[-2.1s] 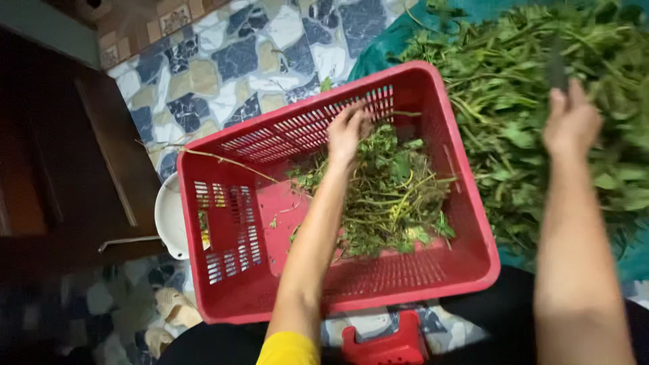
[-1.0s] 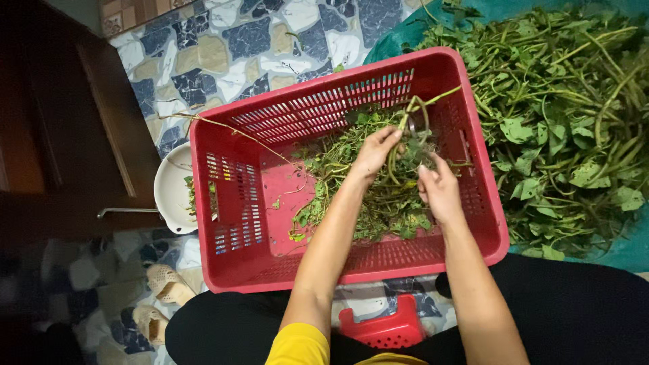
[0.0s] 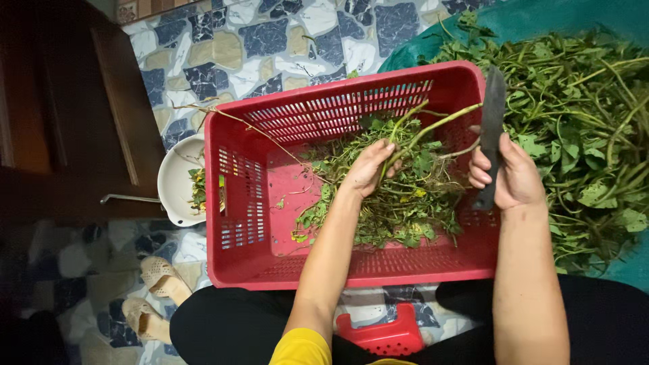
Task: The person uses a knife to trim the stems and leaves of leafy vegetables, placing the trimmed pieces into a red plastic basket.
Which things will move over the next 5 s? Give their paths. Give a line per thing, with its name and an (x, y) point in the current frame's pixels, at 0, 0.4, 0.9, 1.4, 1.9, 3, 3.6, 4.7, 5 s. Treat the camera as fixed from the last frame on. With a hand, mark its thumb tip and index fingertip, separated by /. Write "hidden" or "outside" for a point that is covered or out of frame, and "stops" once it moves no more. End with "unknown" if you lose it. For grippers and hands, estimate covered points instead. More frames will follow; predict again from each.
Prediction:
black-handled kitchen knife: (491, 137) (477, 143) (435, 152) (422, 177) (428, 182) (438, 161) (423, 159) (426, 140) (413, 146)
forked green vine stem: (424, 130) (443, 132) hidden hidden hidden hidden hidden hidden hidden
curved green vine stem: hidden hidden (422, 169) (401, 134) (394, 132) (372, 133) (385, 133) hidden hidden
left hand: (393, 145)/(398, 150) (399, 149)/(377, 133) (427, 177)/(431, 172) (414, 151)/(414, 153) (416, 151)/(416, 149) (392, 137)/(392, 137) (403, 144)/(403, 145) (421, 156)/(419, 149) (422, 167)/(427, 170)
right hand: (508, 135)/(476, 129) (496, 137)/(460, 136) (443, 148)/(424, 152) (415, 191)/(422, 159) (434, 179)/(422, 179) (442, 163)/(438, 160) (423, 165)/(429, 145) (435, 148)/(432, 127) (419, 155)/(419, 131)

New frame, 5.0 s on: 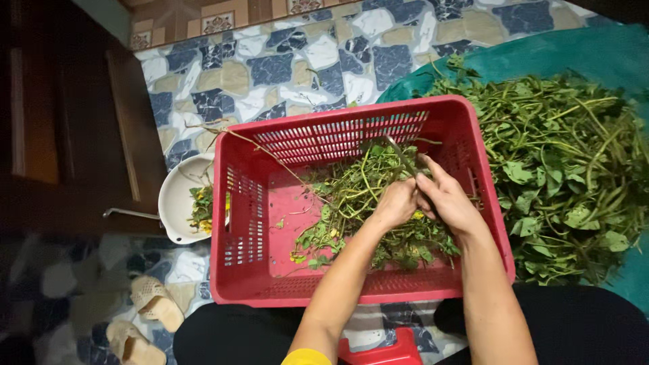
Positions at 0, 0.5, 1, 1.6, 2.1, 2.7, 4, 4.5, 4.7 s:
black-handled kitchen knife: (412, 170) (420, 156) (513, 92) (417, 166) (460, 136) (419, 163) hidden (418, 164) (464, 160)
long green vine stem: hidden (415, 156) (461, 144) (446, 143) (430, 165) (431, 163) hidden hidden hidden
thin green vine stem: hidden hidden hidden hidden hidden hidden (403, 176) (406, 174) (435, 180)
left hand: (418, 191)/(423, 194) (403, 166)/(402, 151) (421, 183)/(430, 184) (410, 178)/(417, 174) (397, 193)/(405, 195) (410, 171)/(419, 177) (399, 174)/(408, 168) (374, 169)/(380, 174) (365, 174)/(371, 174)
right hand: (417, 178)/(416, 157) (436, 168)/(422, 160) (517, 109)/(523, 108) (436, 177)/(435, 144) (479, 154)/(481, 148) (438, 174)/(438, 159) (540, 120)/(544, 122) (429, 172)/(417, 162) (480, 156)/(443, 151)

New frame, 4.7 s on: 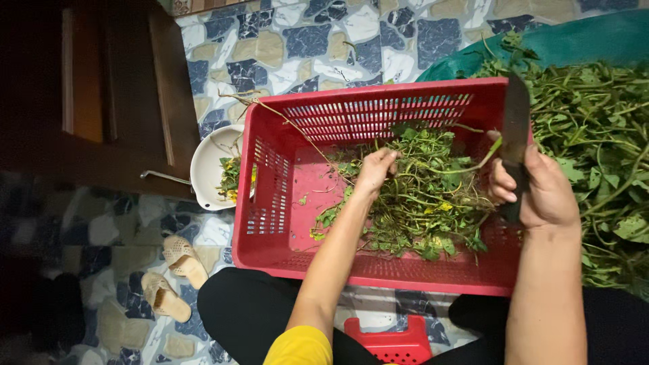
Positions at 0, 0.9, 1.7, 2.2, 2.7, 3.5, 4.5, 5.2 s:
black-handled kitchen knife: (514, 147) (501, 167) (449, 176) (460, 159) (508, 177) (464, 175) (426, 177) (458, 166)
long green vine stem: hidden hidden (393, 116) (456, 121) hidden hidden hidden hidden
short green vine stem: hidden hidden hidden hidden hidden (391, 171) (418, 187) (448, 156)
left hand: (397, 155)/(403, 155) (392, 171)/(390, 168) (397, 156)/(397, 148) (400, 166)/(399, 155) (389, 157)/(388, 155) (392, 157)/(399, 161) (413, 193)/(410, 196) (438, 165)/(444, 161)
right hand: (536, 144)/(491, 135) (519, 162)/(493, 158) (450, 175)/(446, 161) (463, 180)/(462, 162) (517, 161)/(522, 148) (468, 174)/(462, 162) (429, 186)/(438, 176) (462, 167)/(452, 151)

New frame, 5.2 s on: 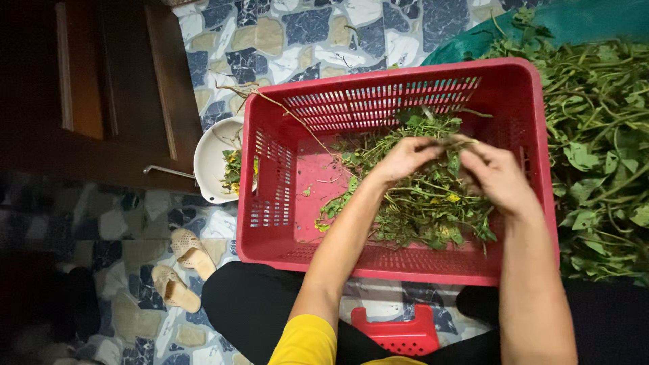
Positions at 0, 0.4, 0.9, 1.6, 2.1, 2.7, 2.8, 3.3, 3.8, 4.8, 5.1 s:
black-handled kitchen knife: (458, 154) (586, 149) (488, 142) (502, 132) (522, 133) (506, 134) (506, 133) (486, 155) (501, 153) (623, 149) (516, 152)
vine sprig with broad leaf: hidden hidden hidden hidden hidden hidden hidden (414, 124) (444, 167) hidden hidden
left hand: (438, 153)/(445, 149) (439, 197)/(428, 164) (414, 192)/(409, 182) (397, 162)/(403, 156) (420, 199)/(429, 166) (412, 175)/(406, 151) (409, 171)/(406, 169) (414, 119)/(416, 123) (401, 164)/(401, 164) (420, 160)/(415, 137) (443, 162)/(443, 162)
right hand: (462, 155)/(452, 139) (613, 129)/(598, 135) (484, 155)/(488, 146) (494, 151)/(504, 145) (510, 149)/(520, 142) (495, 149)/(501, 143) (493, 150)/(500, 144) (493, 159)/(474, 140) (519, 151)/(487, 137) outside/(625, 135) (527, 144)/(508, 138)

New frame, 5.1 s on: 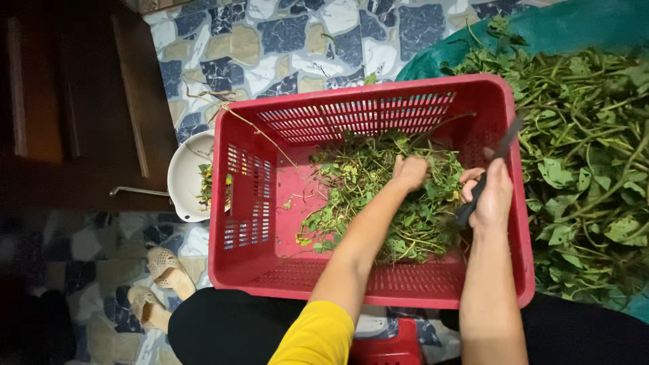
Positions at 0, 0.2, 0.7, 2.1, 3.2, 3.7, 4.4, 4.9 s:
black-handled kitchen knife: (492, 167) (482, 162) (473, 168) (476, 163) (456, 175) (551, 173) (463, 160) (417, 184)
leafy vine sprig: hidden hidden hidden (391, 119) (395, 162) hidden hidden hidden
leafy vine sprig: hidden hidden hidden hidden hidden hidden (408, 180) (395, 163)
left hand: (425, 171)/(425, 171) (401, 126)/(397, 118) (348, 121)/(367, 121) (370, 122)/(374, 113) (358, 149)/(368, 145) (375, 183)/(365, 145) (380, 172)/(373, 158) (381, 167)/(384, 152)
right hand: (503, 160)/(484, 152) (494, 157)/(476, 147) (492, 168)/(454, 149) (488, 159)/(459, 147) (472, 175)/(444, 172) (595, 159)/(550, 160) (466, 160)/(457, 152) (421, 183)/(409, 166)

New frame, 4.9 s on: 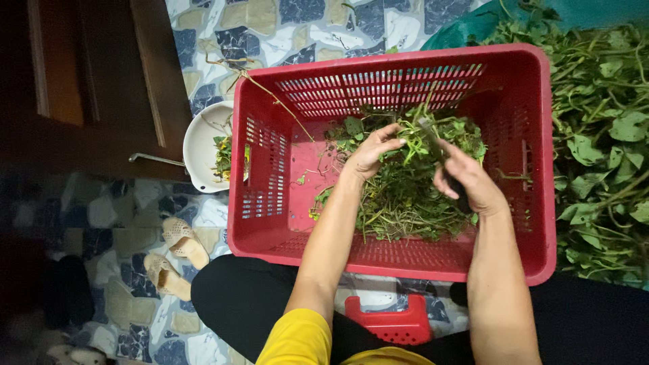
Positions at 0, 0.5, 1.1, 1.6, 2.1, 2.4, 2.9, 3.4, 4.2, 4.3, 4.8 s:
black-handled kitchen knife: (442, 160) (473, 148) (471, 151) (514, 137) (517, 136) (501, 139) (490, 141) (461, 149) (510, 148) (499, 149) (438, 127)
leafy vine sprig: (418, 140) (427, 133) (457, 158) hidden hidden hidden hidden hidden hidden hidden hidden
branched leafy vine stem: hidden hidden hidden hidden (432, 144) (411, 128) (406, 132) (424, 138) (417, 123) (422, 123) (438, 128)
left hand: (403, 143)/(406, 128) (397, 139)/(394, 116) (449, 163)/(446, 142) (408, 180)/(401, 170) (404, 144)/(404, 140) (371, 113)/(374, 106) (361, 109)/(363, 106) (392, 120)/(398, 117) (363, 112)/(369, 108) (368, 112)/(377, 109) (408, 130)/(414, 130)
right hand: (448, 158)/(435, 141) (487, 144)/(470, 142) (485, 146)/(462, 137) (528, 135)/(502, 123) (532, 135)/(508, 123) (511, 136)/(491, 126) (498, 139)/(481, 129) (446, 168)/(436, 157) (522, 146)/(498, 119) (510, 142)/(484, 127) (439, 139)/(436, 136)

